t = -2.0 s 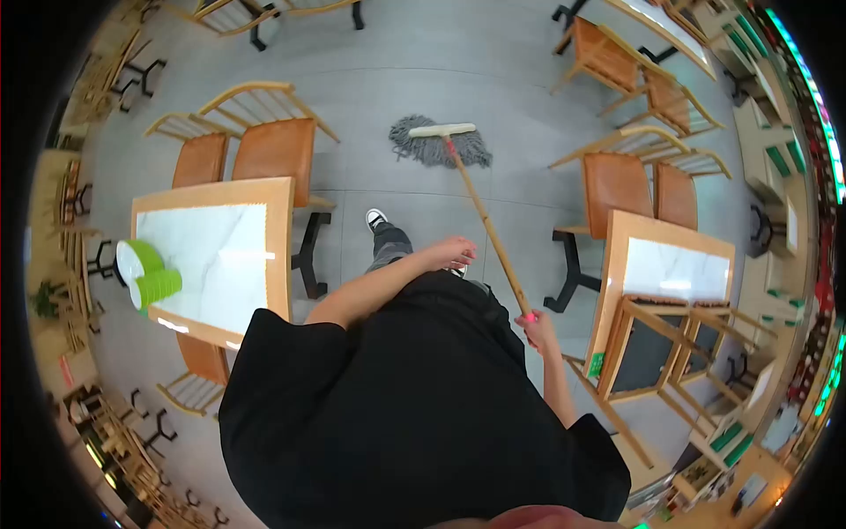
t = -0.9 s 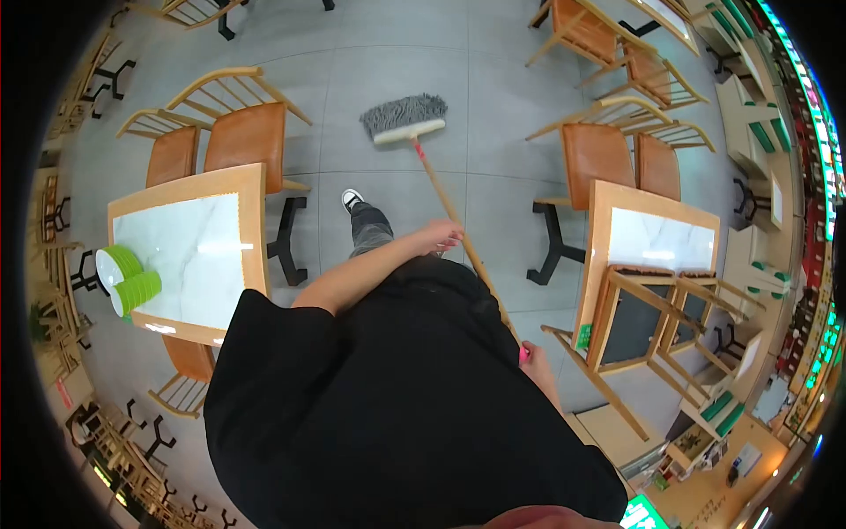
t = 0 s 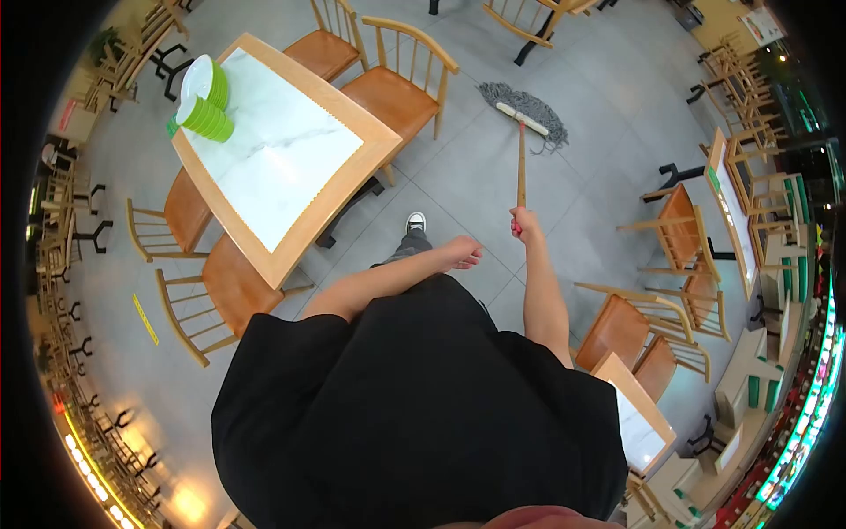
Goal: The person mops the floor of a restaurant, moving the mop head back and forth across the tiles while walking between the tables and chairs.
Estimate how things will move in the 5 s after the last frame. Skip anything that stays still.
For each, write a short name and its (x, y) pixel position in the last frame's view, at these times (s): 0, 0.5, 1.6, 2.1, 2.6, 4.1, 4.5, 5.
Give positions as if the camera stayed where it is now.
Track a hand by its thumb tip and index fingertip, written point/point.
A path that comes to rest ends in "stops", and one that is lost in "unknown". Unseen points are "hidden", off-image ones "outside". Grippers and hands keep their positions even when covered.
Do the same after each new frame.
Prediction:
wooden-handled gray string mop: (522, 168) (512, 266) (557, 248) (527, 264) (517, 160) (556, 196) (549, 299) (554, 253)
left hand: (480, 244)/(480, 248) (518, 305)/(509, 308) (504, 275)/(504, 281) (505, 277)/(502, 281) (486, 245)/(486, 249) (471, 256)/(472, 259) (507, 305)/(505, 309) (524, 302)/(517, 304)
right hand: (511, 209)/(514, 215) (492, 414)/(492, 412) (550, 405)/(551, 400) (520, 380)/(521, 372) (501, 203)/(504, 209) (550, 236)/(554, 242) (504, 457)/(507, 443) (538, 321)/(535, 322)

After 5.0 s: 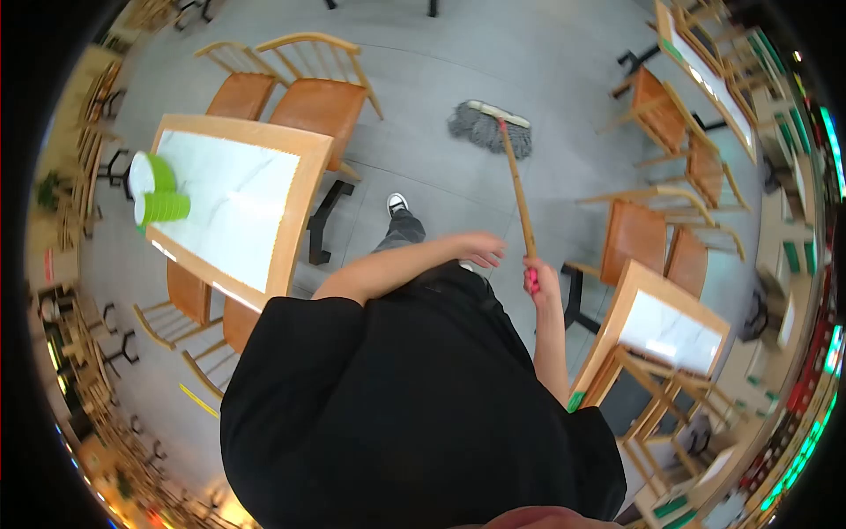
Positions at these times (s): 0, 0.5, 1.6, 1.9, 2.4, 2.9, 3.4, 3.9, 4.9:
wooden-handled gray string mop: (517, 183) (509, 134) (535, 154) (511, 110) (541, 215) (534, 286) (429, 114) (466, 148) (454, 152)
left hand: (505, 244)/(503, 249) (470, 206)/(469, 211) (519, 215)/(517, 219) (470, 194)/(472, 199) (517, 288)/(548, 287) (532, 365)/(534, 364) (439, 168)/(437, 162) (463, 191)/(463, 200) (490, 201)/(488, 208)
right hand: (528, 259)/(526, 261) (504, 206)/(505, 209) (531, 236)/(533, 238) (497, 174)/(499, 176) (522, 339)/(530, 335) (561, 438)/(564, 432) (438, 180)/(443, 184) (506, 269)/(511, 269) (478, 254)/(484, 256)

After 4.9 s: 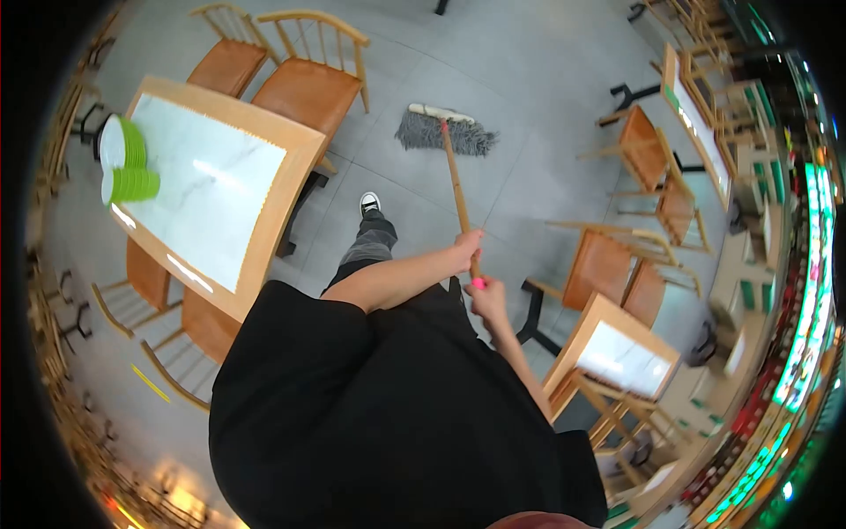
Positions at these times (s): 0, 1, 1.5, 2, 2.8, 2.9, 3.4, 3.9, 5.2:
wooden-handled gray string mop: (455, 179) (513, 284) (487, 233) (505, 268) (487, 220) (482, 201) (465, 119) (501, 216) (450, 113)
left hand: (481, 232)/(477, 237) (541, 352)/(538, 351) (521, 295)/(515, 295) (535, 344)/(528, 345) (497, 259)/(495, 264) (490, 238)/(488, 243) (464, 186)/(468, 192) (498, 273)/(508, 267) (424, 221)/(427, 207)
right hand: (467, 286)/(472, 288) (561, 454)/(561, 436) (553, 407)/(552, 390) (550, 452)/(556, 432) (516, 348)/(519, 344) (502, 320)/(506, 317) (466, 191)/(462, 193) (517, 361)/(521, 355) (440, 166)/(444, 170)

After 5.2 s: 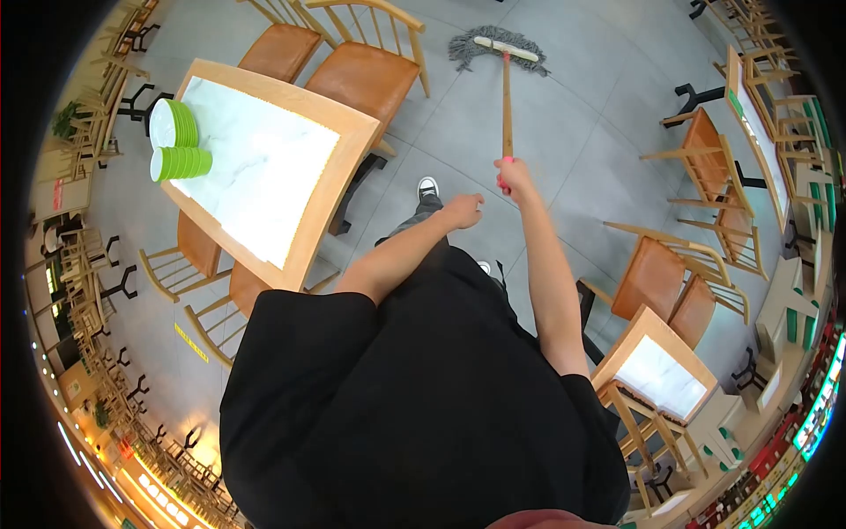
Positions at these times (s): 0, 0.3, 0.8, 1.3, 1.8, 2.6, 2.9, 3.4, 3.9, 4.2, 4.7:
wooden-handled gray string mop: (506, 106) (525, 163) (537, 301) (525, 210) (507, 100) (536, 298) (536, 242) (501, 114) (545, 206) (542, 280) (547, 260)
left hand: (476, 214)/(481, 200) (517, 256)/(537, 231) (517, 378)/(520, 373) (516, 294)/(530, 289) (484, 214)/(496, 186) (521, 369)/(524, 370) (531, 308)/(535, 311) (480, 194)/(485, 180) (537, 283)/(561, 270) (523, 353)/(526, 351) (533, 324)/(540, 325)
right hand: (495, 160)/(499, 165) (531, 275)/(533, 277) (517, 428)/(521, 423) (526, 331)/(525, 331) (516, 142)/(518, 151) (529, 421)/(532, 416) (536, 357)/(539, 353) (495, 177)/(500, 178) (547, 313)/(551, 308) (531, 407)/(538, 396) (544, 384)/(549, 375)

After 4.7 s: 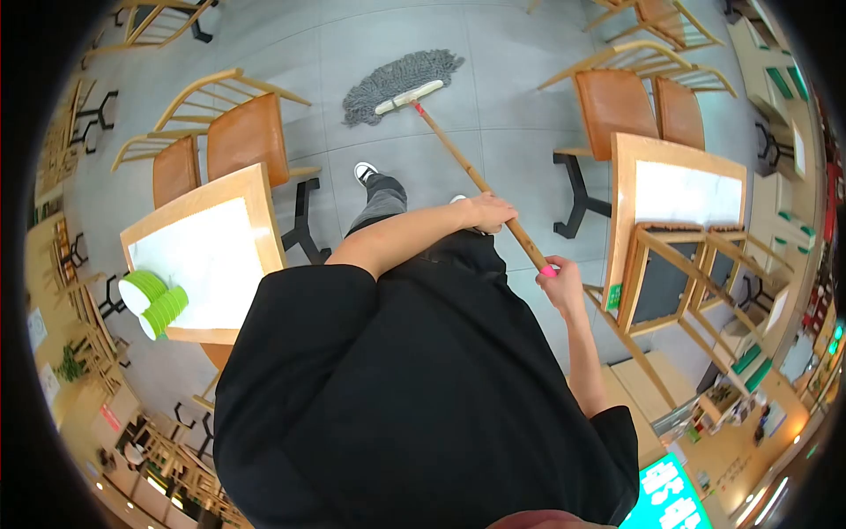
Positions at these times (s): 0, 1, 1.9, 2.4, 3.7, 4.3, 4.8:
wooden-handled gray string mop: (461, 159) (365, 97) (402, 116) (333, 52) (430, 109) (364, 57) (472, 170)
left hand: (498, 225)/(507, 221) (409, 177)/(388, 142) (419, 156)/(429, 146) (369, 159)/(375, 142) (448, 188)/(442, 163) (387, 150)/(381, 147) (494, 183)/(494, 196)
right hand: (541, 277)/(543, 265) (423, 155)/(429, 155) (465, 223)/(471, 210) (385, 110)/(389, 105) (483, 217)/(486, 208) (401, 133)/(406, 124) (562, 356)/(563, 334)

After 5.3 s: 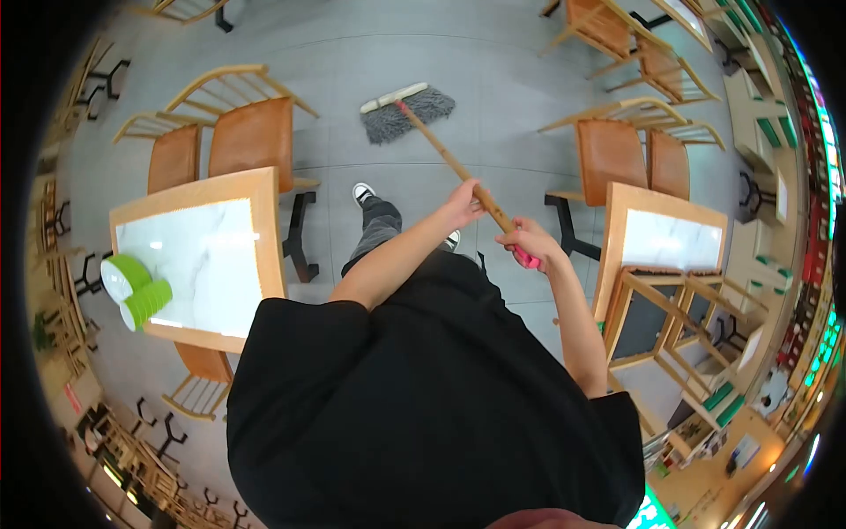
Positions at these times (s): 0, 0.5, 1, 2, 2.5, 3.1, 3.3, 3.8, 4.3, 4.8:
wooden-handled gray string mop: (444, 153) (347, 98) (406, 141) (411, 139) (370, 108) (487, 220) (504, 231) (424, 141) (369, 92) (457, 181)
left hand: (475, 181)/(479, 187) (365, 162)/(374, 165) (446, 203)/(454, 186) (442, 191)/(453, 182) (389, 195)/(389, 170) (510, 291)/(515, 289) (526, 298)/(530, 298) (437, 200)/(448, 187) (388, 203)/(390, 190) (470, 198)/(471, 209)
right hand: (500, 243)/(507, 237) (373, 162)/(376, 164) (457, 241)/(459, 233) (470, 233)/(471, 225) (410, 187)/(414, 178) (559, 369)/(559, 361) (575, 379)/(577, 371) (489, 243)/(489, 233) (404, 166)/(408, 162) (529, 338)/(532, 330)

